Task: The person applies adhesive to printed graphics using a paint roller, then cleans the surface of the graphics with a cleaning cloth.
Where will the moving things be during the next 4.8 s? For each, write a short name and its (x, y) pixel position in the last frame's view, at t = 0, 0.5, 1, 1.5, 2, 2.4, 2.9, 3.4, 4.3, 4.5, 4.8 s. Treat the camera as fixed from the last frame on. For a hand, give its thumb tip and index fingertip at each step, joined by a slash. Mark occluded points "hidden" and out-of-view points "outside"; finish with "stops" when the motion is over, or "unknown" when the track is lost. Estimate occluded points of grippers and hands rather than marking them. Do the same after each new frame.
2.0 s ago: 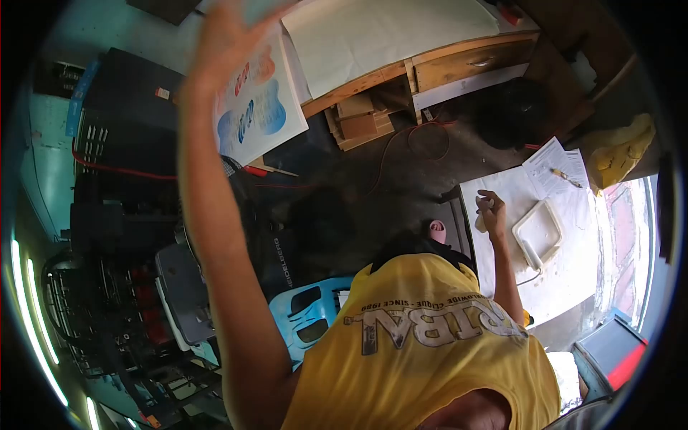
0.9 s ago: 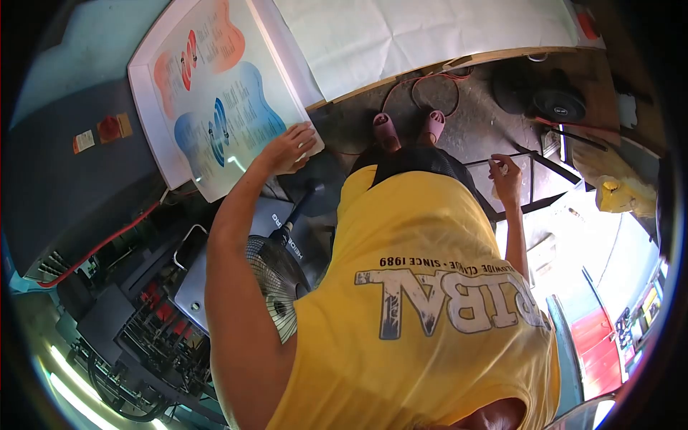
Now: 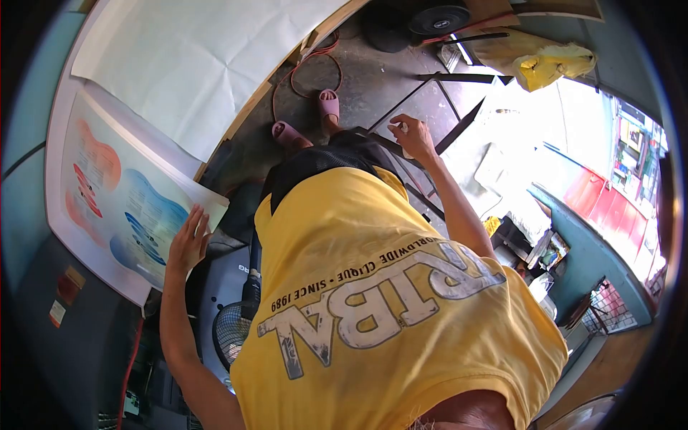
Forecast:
large printed sheet with blue and red graphics: (127, 199) (115, 216) (113, 220) (99, 220) hidden hidden outside outside outside outside outside
crumpled white cloth: (402, 138) (408, 151) (404, 141) (394, 138) (363, 71) outside (362, 6) (373, 26) outside outside outside
left hand: (206, 235)/(205, 216) (203, 239)/(201, 221) (202, 240)/(198, 224) (162, 252)/(153, 240) unknown
right hand: (391, 126)/(393, 120) (394, 128)/(395, 124) (387, 121)/(388, 117) (382, 122)/(383, 115) (276, 86)/(265, 64) outside outside outside/(356, 4) unknown

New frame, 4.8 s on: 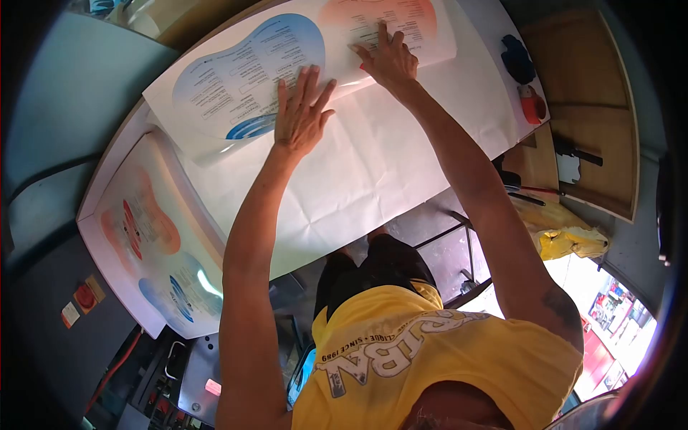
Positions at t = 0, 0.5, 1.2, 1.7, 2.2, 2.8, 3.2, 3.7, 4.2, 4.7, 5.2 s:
large printed sheet with blue and red graphics: (317, 67) (313, 86) (314, 80) (326, 92) (326, 92) (322, 81) (312, 70) (320, 50) (393, 114) (377, 139) (368, 138)
crumpled white cloth: (376, 60) hidden hidden hidden hidden hidden hidden (433, 317) (447, 340) stops
left hand: (330, 112)/(335, 81) (330, 122)/(328, 91) (331, 120)/(331, 91) (336, 124)/(335, 93) (275, 169)/(268, 141) (214, 119)/(192, 120) (218, 108)/(192, 108) (212, 101)/(208, 99) (336, 265)/(334, 251) (312, 268)/(330, 255) (298, 266)/(307, 254)
right hand: (355, 52)/(383, 24) (319, 90)/(324, 70) (418, 28)/(421, 20) (345, 68)/(348, 55) (341, 67)/(343, 56) (351, 133)/(358, 124) (410, 286)/(416, 280) (438, 315)/(439, 312) (448, 337)/(449, 343) (444, 334)/(454, 337) (440, 329)/(457, 330)

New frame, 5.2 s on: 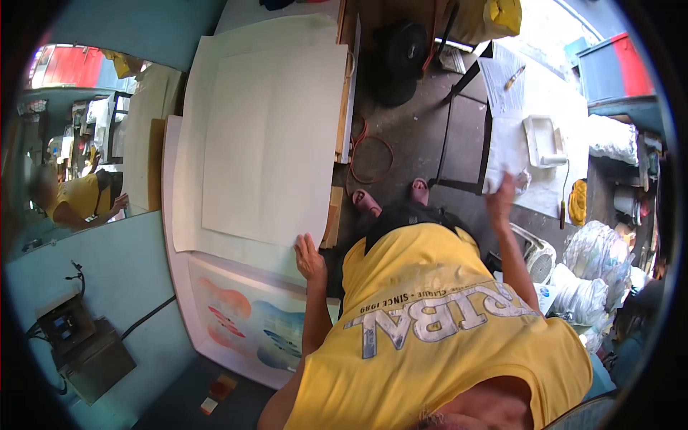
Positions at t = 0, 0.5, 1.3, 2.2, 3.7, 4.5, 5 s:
large printed sheet with blue and red graphics: (269, 140) (261, 140) (258, 152) (261, 127) stops
paint roller with red and yellow handle: (564, 177) (564, 177) (564, 177) (564, 177) (559, 163) stops
left hand: (312, 248)/(306, 233) (320, 238)/(302, 223) (312, 245)/(302, 233) (315, 248)/(306, 234) (382, 232)/(376, 223) (388, 235)/(384, 226) (385, 248)/(381, 240)
right hand: (486, 181)/(500, 162) (320, 147)/(329, 141) (321, 161)/(327, 156) (439, 167)/(441, 152) (572, 180)/(574, 185) (574, 182)/(576, 183) (582, 186)/(580, 186)

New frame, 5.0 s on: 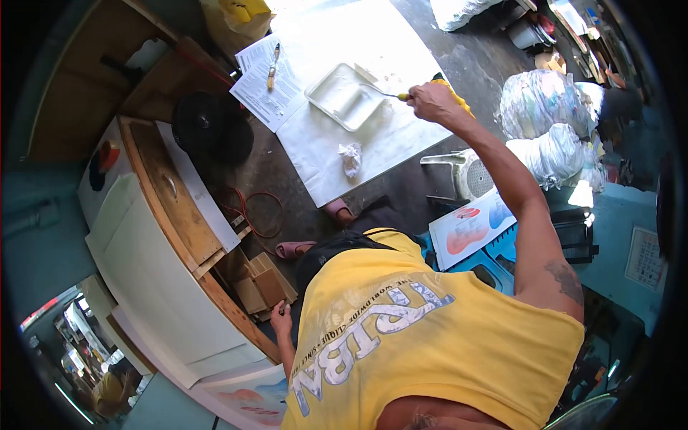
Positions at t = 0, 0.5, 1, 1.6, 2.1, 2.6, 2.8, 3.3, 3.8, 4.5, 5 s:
paint roller with red and yellow handle: (382, 95) (380, 94) (386, 91) (381, 89) (389, 96) (377, 88) (389, 92) (391, 97) (391, 98) (385, 97) (386, 112)
left hand: (287, 305)/(282, 300) (290, 302)/(284, 297) (284, 295)/(278, 289) (284, 291)/(280, 286) (282, 292)/(276, 286) (288, 295)/(284, 289) (286, 292)/(281, 286) (285, 296)/(280, 292) (282, 281)/(277, 275) (283, 284)/(279, 278) (288, 296)/(283, 290)
right hand: (415, 102)/(416, 102) (411, 102)/(416, 103) (413, 91)/(420, 92) (411, 91)/(413, 88) (414, 92)/(414, 90) (408, 91)/(409, 88) (418, 97)/(429, 97) (430, 114)/(432, 123) (426, 112)/(427, 111) (417, 104)/(426, 106) (436, 128)/(431, 142)

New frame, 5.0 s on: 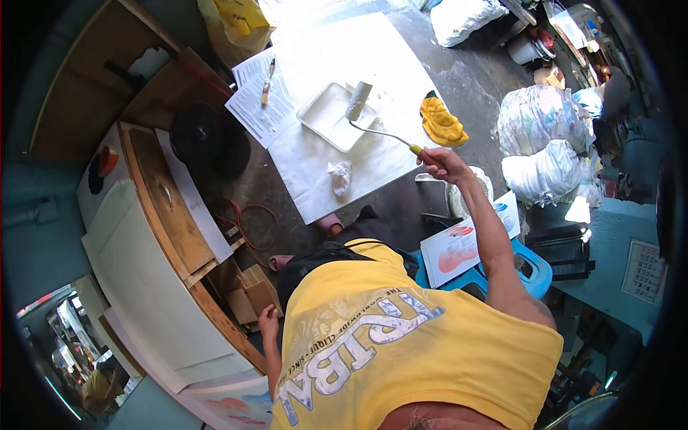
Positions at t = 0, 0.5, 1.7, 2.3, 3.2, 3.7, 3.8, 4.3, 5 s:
paint roller with red and yellow handle: (376, 131) (381, 123) (343, 144) (339, 145) (340, 142) (348, 139) (347, 139) (335, 145) (323, 142)
left hand: (276, 309)/(272, 303) (270, 303)/(266, 297) (269, 289)/(265, 281) (266, 287)/(263, 280) (265, 302)/(261, 294) (268, 302)/(264, 296) (267, 298)/(263, 291) (330, 190)/(329, 185) (345, 168)/(347, 176)
right hand: (426, 148)/(420, 162) (414, 148)/(414, 152) (359, 183)/(361, 180) (348, 190)/(352, 184) (372, 178)/(356, 185) (385, 170)/(368, 181) (385, 169)/(369, 181) (362, 179)/(348, 190) (295, 70)/(292, 67)

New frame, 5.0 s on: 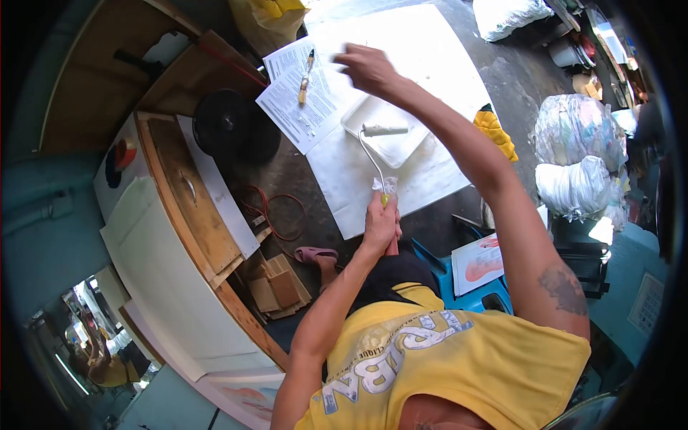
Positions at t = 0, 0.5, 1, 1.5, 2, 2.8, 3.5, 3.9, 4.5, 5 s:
paint roller with red and yellow handle: (373, 160) (372, 159) (371, 157) (369, 155) (366, 148) (363, 158) (347, 153) (350, 159) (350, 160) (356, 160)
small wooden paintbrush: (305, 78) (309, 76) (323, 74) (329, 75) (382, 109) (412, 116) (405, 93) (407, 80) (402, 80) (403, 114)
white paper with black text: (299, 107) (297, 101) (302, 82) stops
left hand: (396, 193)/(396, 201) (392, 193)/(389, 197) (389, 186)/(387, 195) (388, 185)/(387, 193) (384, 185)/(376, 189) (376, 197)/(369, 199) (363, 196)/(355, 197) (360, 199)/(352, 197) (359, 201)/(352, 198) (354, 200)/(350, 194)
right hand: (342, 71)/(338, 67) (315, 64)/(306, 62) (327, 75)/(330, 70) (342, 68)/(341, 70) (408, 110)/(400, 110) (430, 123)/(424, 121) (424, 95)/(417, 95) (420, 76)/(416, 77) (422, 82)/(416, 77) (427, 120)/(423, 116)

